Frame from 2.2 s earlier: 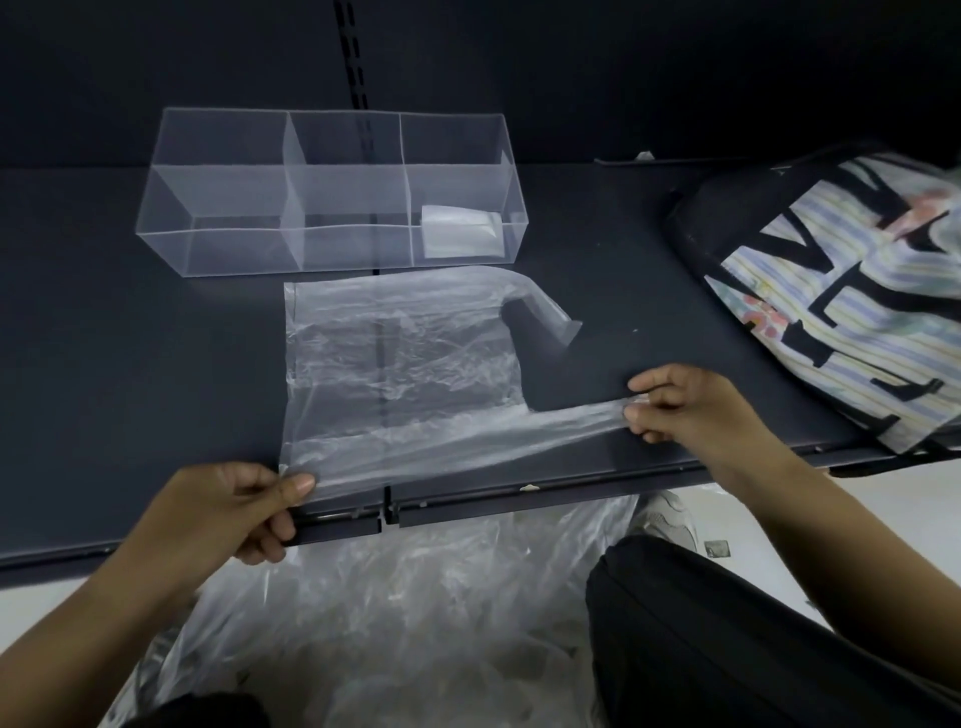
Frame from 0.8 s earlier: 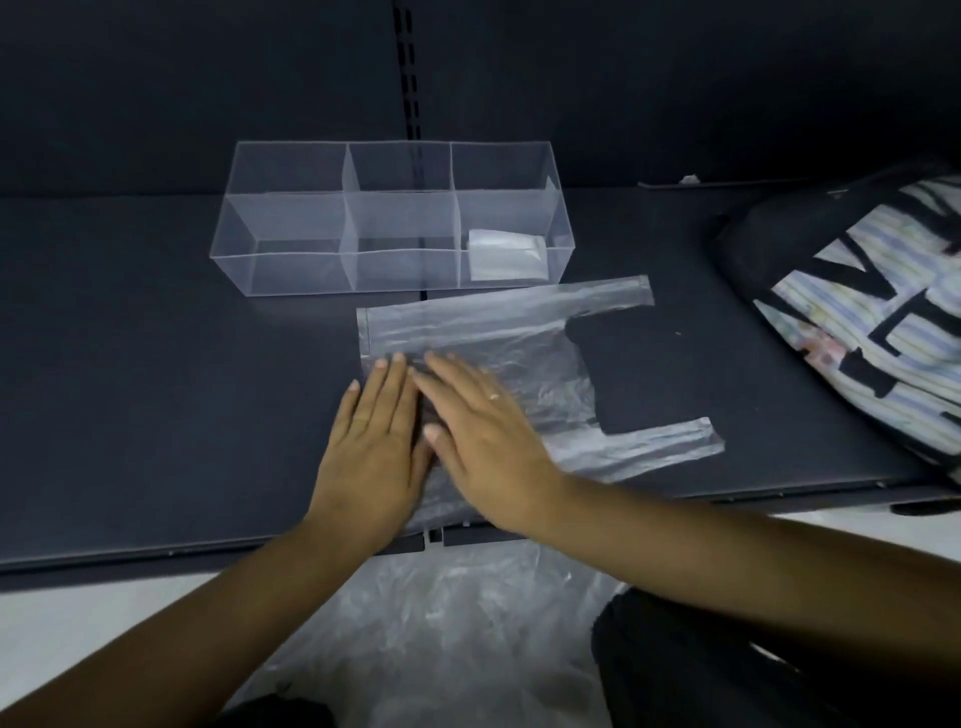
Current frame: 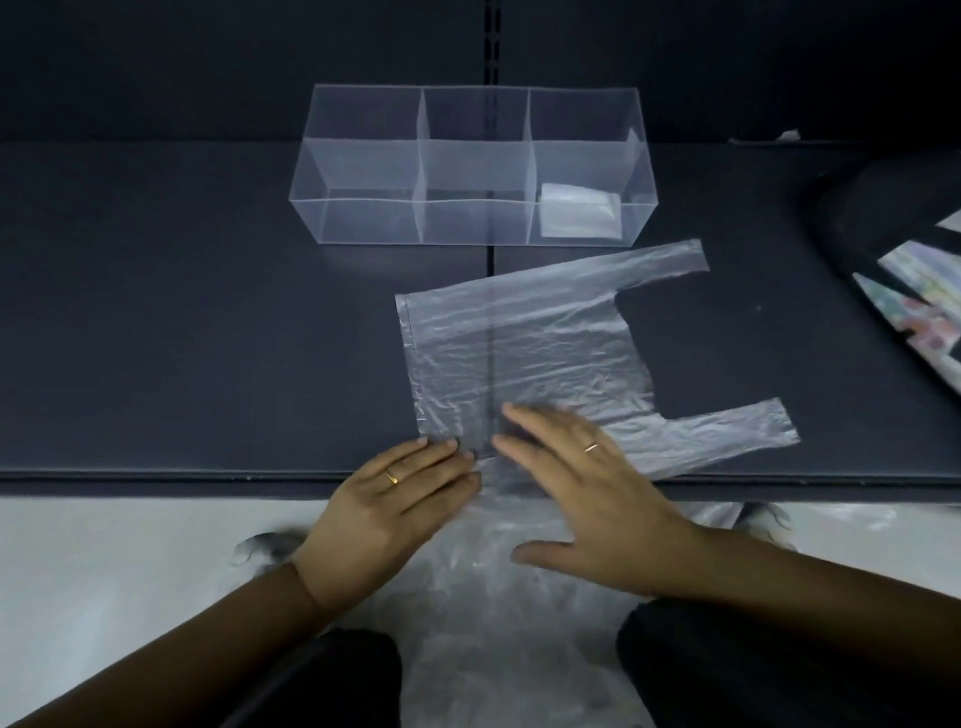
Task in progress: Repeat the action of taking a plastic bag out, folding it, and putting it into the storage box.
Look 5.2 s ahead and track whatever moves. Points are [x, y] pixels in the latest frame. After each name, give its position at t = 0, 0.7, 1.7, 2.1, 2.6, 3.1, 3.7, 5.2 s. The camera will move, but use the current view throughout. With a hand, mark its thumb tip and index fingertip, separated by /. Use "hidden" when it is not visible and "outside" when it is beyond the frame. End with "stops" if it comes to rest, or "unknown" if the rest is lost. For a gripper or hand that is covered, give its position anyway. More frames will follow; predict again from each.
translucent plastic bag: [529, 368] [503, 370] [480, 360] [492, 361] [495, 354] [489, 349] [490, 343] [508, 349]
left hand: [457, 499]/[478, 470] [357, 373]/[379, 368] [459, 423]/[442, 351] [433, 421]/[413, 347] [456, 407]/[466, 385] [399, 371]/[411, 371] [517, 430]/[485, 345] [517, 344]/[556, 341]
right hand: [505, 549]/[498, 441] [747, 345]/[739, 357] [499, 432]/[499, 345] [582, 411]/[582, 374] [573, 378]/[584, 345] [567, 343]/[568, 353] [592, 303]/[593, 298] [548, 428]/[529, 396]

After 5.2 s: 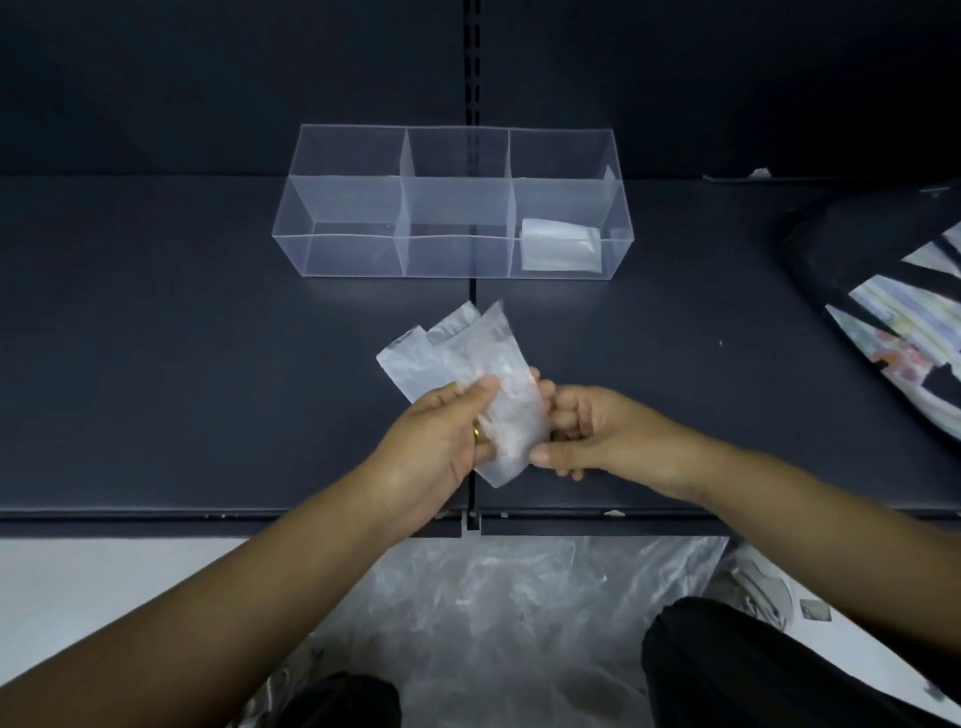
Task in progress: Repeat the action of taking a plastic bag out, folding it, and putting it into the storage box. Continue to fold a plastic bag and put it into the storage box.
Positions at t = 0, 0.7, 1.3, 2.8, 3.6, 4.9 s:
translucent plastic bag: [488, 383] [468, 417] [476, 409] [487, 419] [561, 234] [564, 244]
left hand: [495, 379]/[535, 375] [426, 362]/[427, 328] [502, 439]/[530, 432] [510, 436]/[416, 322] [467, 440]/[461, 450] [499, 530]/[520, 474]
right hand: [529, 462]/[510, 429] [524, 438]/[528, 430] [545, 467]/[516, 375] [523, 418]/[529, 398] [596, 220]/[590, 206] [567, 370]/[583, 383]

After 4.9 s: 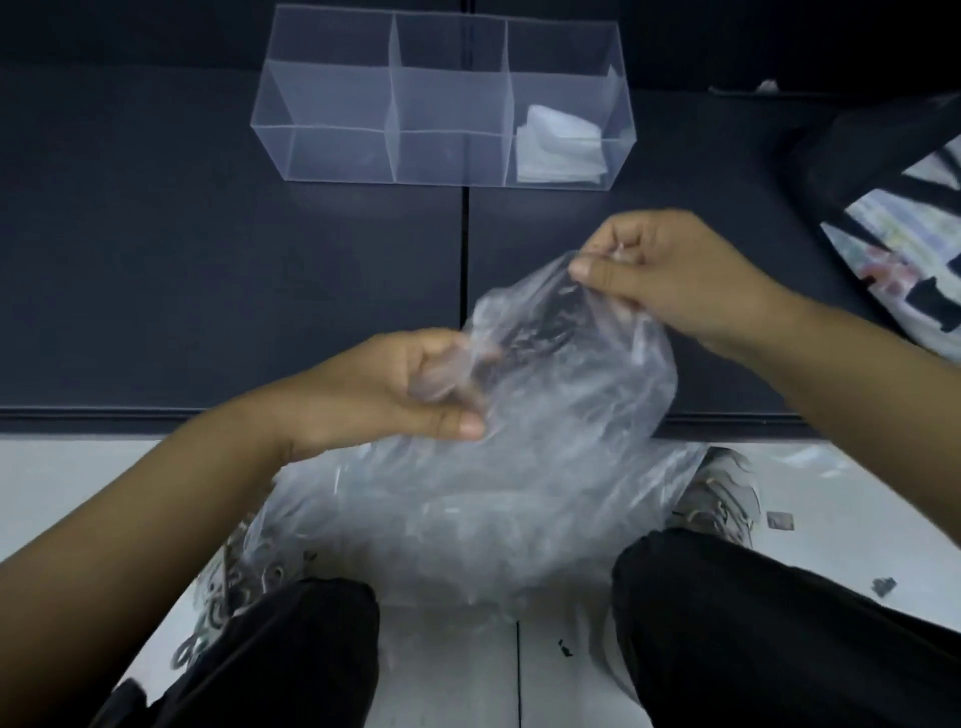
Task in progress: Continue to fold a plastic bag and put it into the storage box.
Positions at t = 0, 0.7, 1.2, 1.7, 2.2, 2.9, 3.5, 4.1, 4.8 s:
translucent plastic bag: [556, 383] [466, 316] [482, 364] [503, 363] [562, 391] [522, 396] [533, 415] [541, 403] [452, 366]
left hand: [489, 412]/[511, 365] [517, 414]/[514, 379] [470, 316]/[505, 330] [456, 326]/[410, 170] [501, 385]/[496, 327] [398, 321]/[390, 349] [530, 326]/[497, 232] [534, 243]/[523, 239] [352, 253]/[359, 267]
right hand: [561, 267]/[576, 280] [504, 368]/[509, 375] [511, 352]/[525, 297] [576, 310]/[549, 292] [617, 278]/[624, 299] [699, 184]/[602, 230] [529, 271]/[549, 305] [530, 279]/[547, 294] [666, 261]/[661, 321]

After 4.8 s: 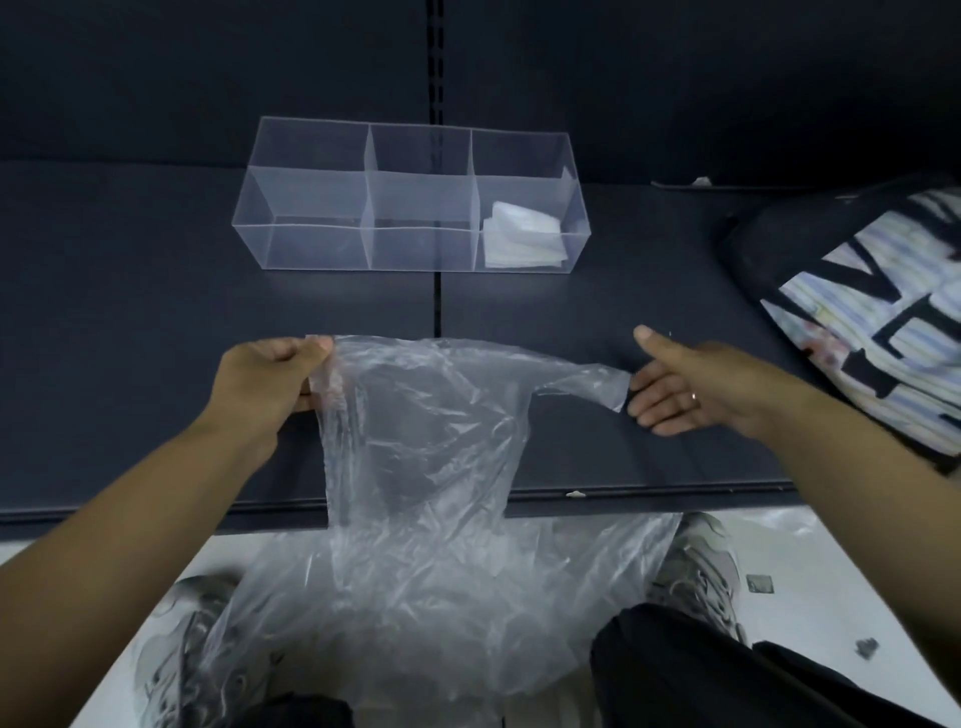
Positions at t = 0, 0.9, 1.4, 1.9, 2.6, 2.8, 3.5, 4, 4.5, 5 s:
translucent plastic bag: [428, 443] [431, 376] [423, 382] [443, 385] [452, 408] [466, 412] [449, 413] [435, 395] [435, 368] [440, 371]
left hand: [328, 337]/[335, 349] [295, 272]/[311, 299] [398, 477]/[402, 481] [334, 474]/[336, 481] [415, 431]/[380, 357] [399, 435]/[363, 362] [404, 532]/[412, 511] [304, 389]/[311, 389] [317, 326]/[313, 308] [412, 424]/[389, 350]
right hand: [627, 340]/[628, 392] [650, 263]/[655, 262] [564, 481]/[561, 478] [665, 427]/[660, 417] [434, 464]/[445, 389] [574, 445]/[590, 387] [483, 520]/[472, 475] [644, 379]/[647, 403] [595, 324]/[605, 332] [390, 390]/[395, 329]

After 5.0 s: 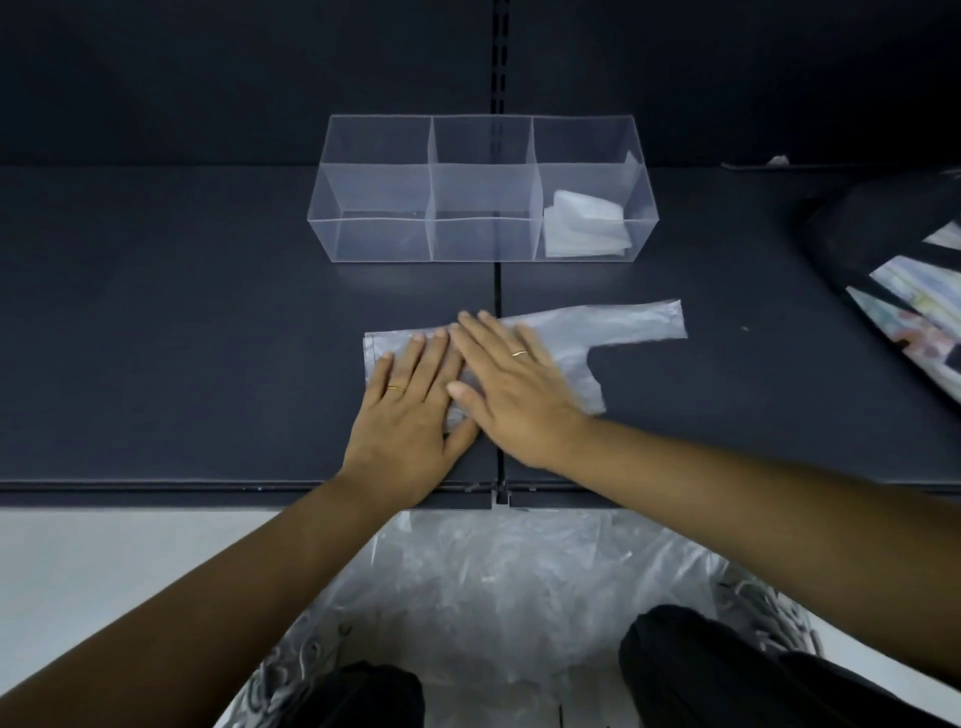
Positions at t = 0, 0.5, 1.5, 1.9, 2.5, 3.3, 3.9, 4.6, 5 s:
translucent plastic bag: [503, 360] [502, 374] [503, 371] [498, 358] [519, 353] [530, 356] [552, 376] [532, 371] [512, 403]
left hand: [476, 412]/[453, 339] [409, 401]/[376, 333] [423, 435]/[436, 409] [368, 356]/[376, 380] [515, 429]/[482, 351] [503, 426]/[479, 364] [632, 490]/[607, 377] [560, 368]/[584, 383] [446, 347]/[457, 356]
right hand: [454, 379]/[458, 319] [596, 397]/[603, 345] [578, 388]/[569, 384] [572, 330]/[578, 342] [496, 398]/[485, 335] [663, 349]/[674, 335] [696, 410]/[712, 441] [586, 466]/[549, 408] [568, 427]/[570, 419]

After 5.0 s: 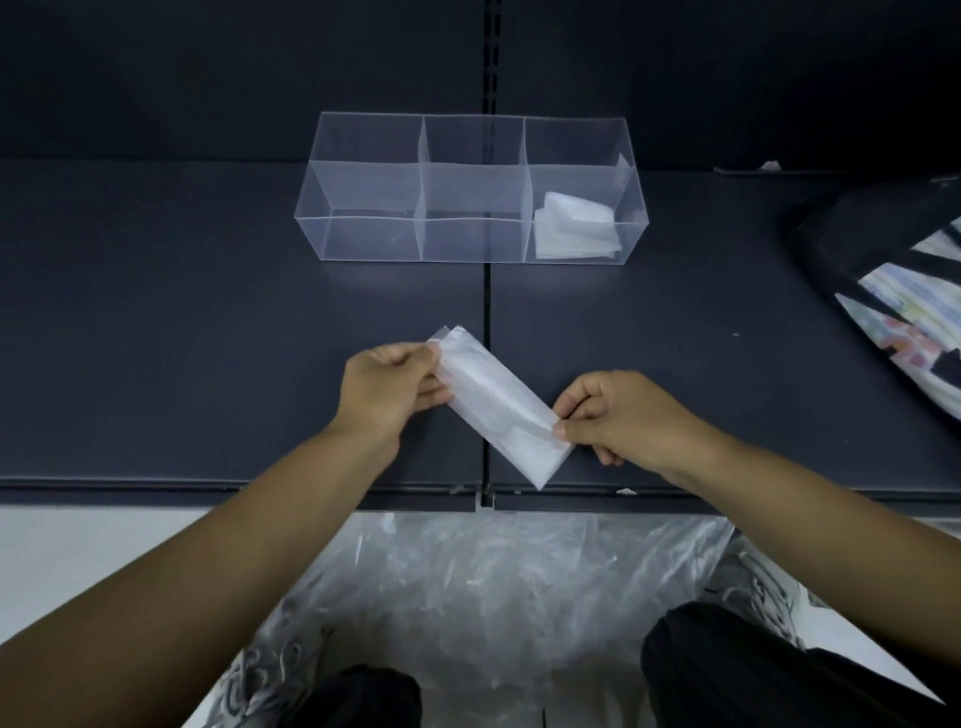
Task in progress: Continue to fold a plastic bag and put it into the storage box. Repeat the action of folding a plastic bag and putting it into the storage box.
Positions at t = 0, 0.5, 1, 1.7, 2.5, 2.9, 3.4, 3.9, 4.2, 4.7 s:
translucent plastic bag: [499, 405] [495, 403] [483, 391] [481, 396] [474, 394] [512, 350] [577, 220] [560, 233] [586, 233] [586, 233]
left hand: [433, 348]/[444, 356] [536, 492]/[526, 423] [493, 404]/[494, 454] [482, 420]/[457, 356] [488, 405]/[426, 338] [509, 336]/[498, 344] [466, 417]/[462, 426] [474, 444]/[464, 414] [476, 460]/[467, 407] [489, 449]/[491, 405]
right hand: [554, 429]/[557, 421] [560, 414]/[560, 417] [518, 417]/[516, 412] [486, 390]/[499, 385] [502, 394]/[510, 388] [540, 337]/[549, 336] [615, 211]/[637, 197] [539, 215]/[568, 252] [542, 536]/[543, 522] [542, 579]/[550, 581]

